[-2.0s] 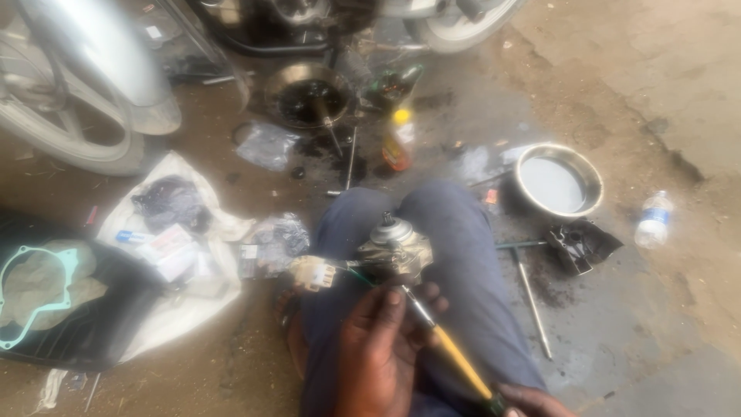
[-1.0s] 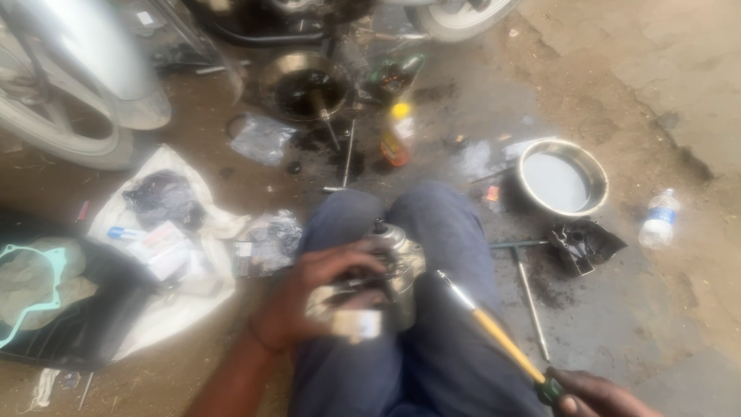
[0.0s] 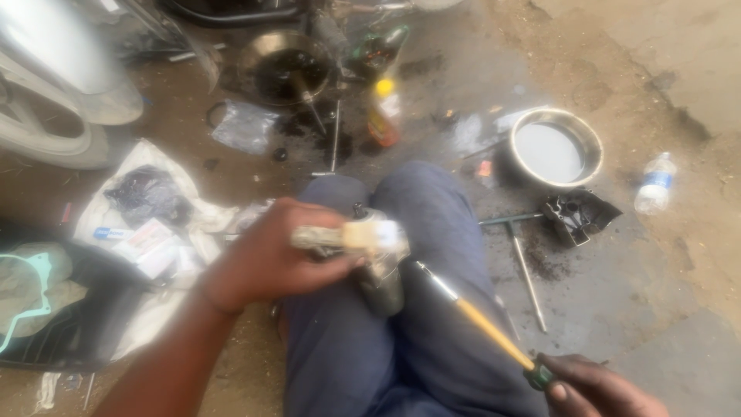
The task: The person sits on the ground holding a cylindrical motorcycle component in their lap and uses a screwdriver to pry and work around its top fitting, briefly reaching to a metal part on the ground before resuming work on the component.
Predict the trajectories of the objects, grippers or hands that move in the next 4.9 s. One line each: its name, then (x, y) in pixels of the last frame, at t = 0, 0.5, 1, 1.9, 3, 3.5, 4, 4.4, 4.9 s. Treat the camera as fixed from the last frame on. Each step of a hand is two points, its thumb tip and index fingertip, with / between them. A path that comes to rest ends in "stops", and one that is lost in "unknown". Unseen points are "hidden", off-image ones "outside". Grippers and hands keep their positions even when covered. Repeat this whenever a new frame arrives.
yellow screwdriver with green handle: (509, 347) (508, 348) (502, 343) (490, 336) (494, 322) (505, 318) (471, 330) (487, 325) (503, 314)
wire lead with white connector: (308, 237) (310, 251) (322, 223) (302, 279) (307, 248) (322, 238) (330, 242) (312, 236) (324, 232)
left hand: (355, 266)/(368, 247) (358, 266)/(370, 240) (362, 251)/(360, 242) (365, 259)/(370, 237) (368, 262)/(362, 241) (341, 259)/(366, 241) (352, 255)/(359, 239) (345, 249)/(346, 236) (347, 248)/(346, 234)
right hand: (553, 381)/(551, 369) (549, 387)/(547, 370) (552, 390)/(542, 369) (536, 379)/(525, 352) (539, 367)/(524, 337) (545, 353)/(530, 325) (502, 394)/(491, 357) (530, 376)/(524, 338) (535, 343)/(536, 330)

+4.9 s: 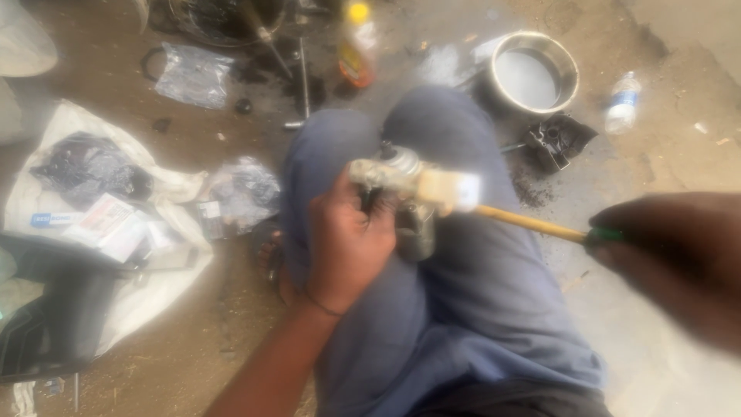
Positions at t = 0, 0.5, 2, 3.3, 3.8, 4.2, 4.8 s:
yellow screwdriver with green handle: (562, 232) (556, 238) (559, 238) (561, 234) (556, 254) (547, 253) (554, 248)
cylindrical metal starter motor: (410, 205) (409, 209) (414, 214) (423, 211) (427, 205) stops
wire lead with white connector: (368, 173) (372, 172) (388, 168) (394, 179) (402, 193) (380, 182) (382, 185)
left hand: (400, 187)/(395, 171) (409, 192)/(401, 176) (419, 196)/(413, 186) (425, 197)/(416, 185) (429, 204)/(419, 186) (418, 203)/(406, 190) (418, 201)/(404, 188)
right hand: (604, 253)/(598, 241) (587, 260)/(585, 244) (594, 252)/(593, 251) (588, 262)/(581, 240) (581, 286)/(595, 265) (576, 270)/(559, 266) (583, 261)/(571, 264)

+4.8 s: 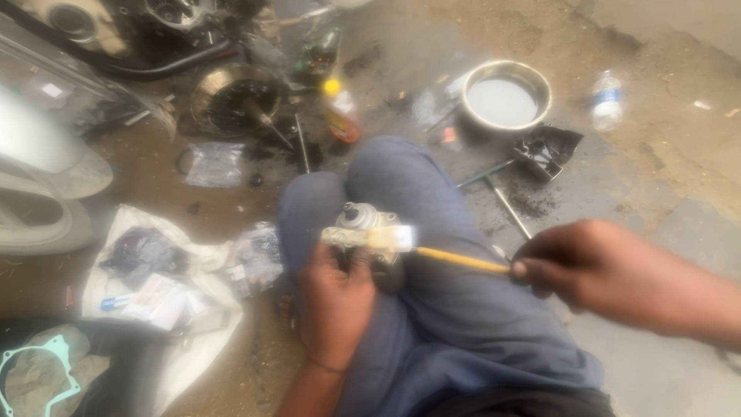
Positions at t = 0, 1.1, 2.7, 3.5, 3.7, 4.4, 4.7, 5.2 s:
yellow screwdriver with green handle: (498, 269) (493, 270) (527, 217) (494, 247) (499, 249) (507, 239) (513, 237) (505, 245)
wire lead with white connector: (336, 236) (332, 239) (306, 178) (300, 180) (302, 192) (342, 203) (346, 184) (336, 228)
left hand: (366, 245)/(357, 235) (364, 247)/(359, 238) (358, 225)/(350, 213) (357, 227)/(362, 216) (357, 238)/(362, 217) (355, 237)/(369, 220) (358, 234)/(372, 222) (357, 240)/(388, 230)
right hand: (521, 277)/(519, 281) (526, 296)/(524, 275) (612, 235)/(609, 242) (555, 279)/(568, 244) (565, 275)/(573, 247) (579, 257)/(587, 241) (584, 251)/(596, 239) (562, 266)/(576, 251)

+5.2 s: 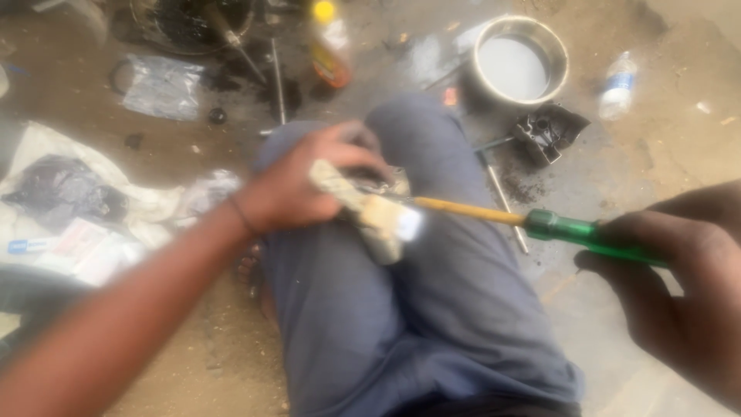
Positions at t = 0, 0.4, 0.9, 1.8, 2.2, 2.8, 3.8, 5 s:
yellow screwdriver with green handle: (521, 220) (498, 227) (492, 237) (477, 289) (473, 311) (466, 345) stops
wire lead with white connector: (325, 177) (298, 195) (238, 186) (234, 288) (232, 288) (306, 338) (446, 384) (409, 321)
left hand: (349, 194)/(387, 187) (344, 196)/(367, 182) (335, 191)/(349, 175) (328, 280)/(330, 255) (322, 272)/(323, 248) (376, 307)/(379, 274) (433, 396)/(428, 369) (409, 323)/(411, 329)
right hand: (582, 250)/(602, 237) (556, 265)/(584, 236) (541, 280)/(573, 247) (515, 331)/(502, 297) unknown

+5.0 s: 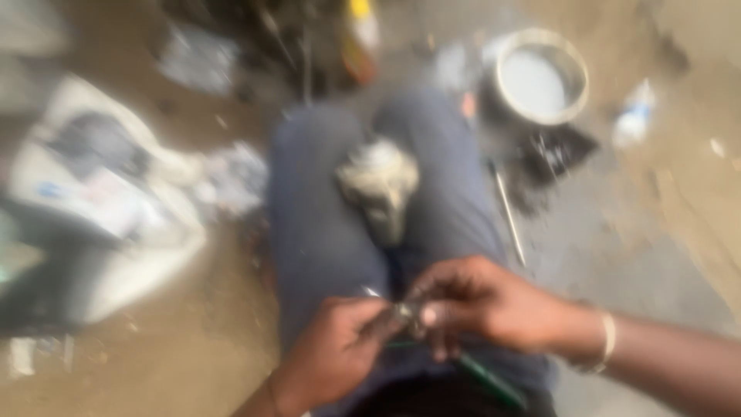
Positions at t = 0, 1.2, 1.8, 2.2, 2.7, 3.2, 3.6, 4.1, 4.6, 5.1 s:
wire lead with white connector: (404, 319) (306, 279) (308, 263) (316, 237) (325, 261) (324, 234) (373, 387) (386, 402) (374, 368) (410, 369)
left hand: (405, 319)/(405, 326) (375, 311)/(359, 300) (374, 332)/(362, 314) (354, 324)/(344, 311) (350, 345)/(344, 336) (336, 347)/(328, 335) (347, 363)/(345, 363) (330, 380)/(332, 379) (316, 350)/(323, 336) (351, 364)/(360, 324)
right hand: (426, 319)/(411, 319) (382, 294)/(377, 288) (375, 301)/(372, 296) (363, 311)/(362, 304) (352, 307)/(358, 326) (355, 376)/(336, 303) (358, 365)/(339, 345) (349, 387)/(342, 373) (373, 374)/(343, 385) (388, 370)/(384, 399)

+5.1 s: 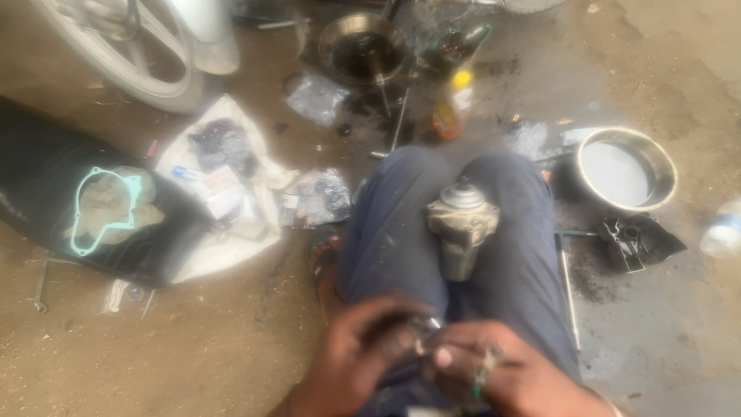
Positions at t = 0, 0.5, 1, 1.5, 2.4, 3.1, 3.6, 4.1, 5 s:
wire lead with white connector: (463, 365) (418, 327) (406, 333) (404, 329) (487, 305) (478, 332) (480, 344) (442, 290) (475, 341)
left hand: (414, 342)/(425, 314) (414, 330)/(405, 308) (393, 330)/(389, 319) (370, 312)/(384, 299) (402, 293)/(402, 283) (444, 311)/(463, 310) (447, 335)/(460, 336) (433, 294)/(434, 286) (432, 330)/(439, 312)
right hand: (442, 362)/(431, 390) (437, 339)/(427, 323) (419, 342)/(415, 322) (411, 341)/(408, 327) (425, 324)/(422, 291) (467, 330)/(441, 320) (466, 335)/(447, 323) (453, 306)/(454, 285) (453, 329)/(452, 348)

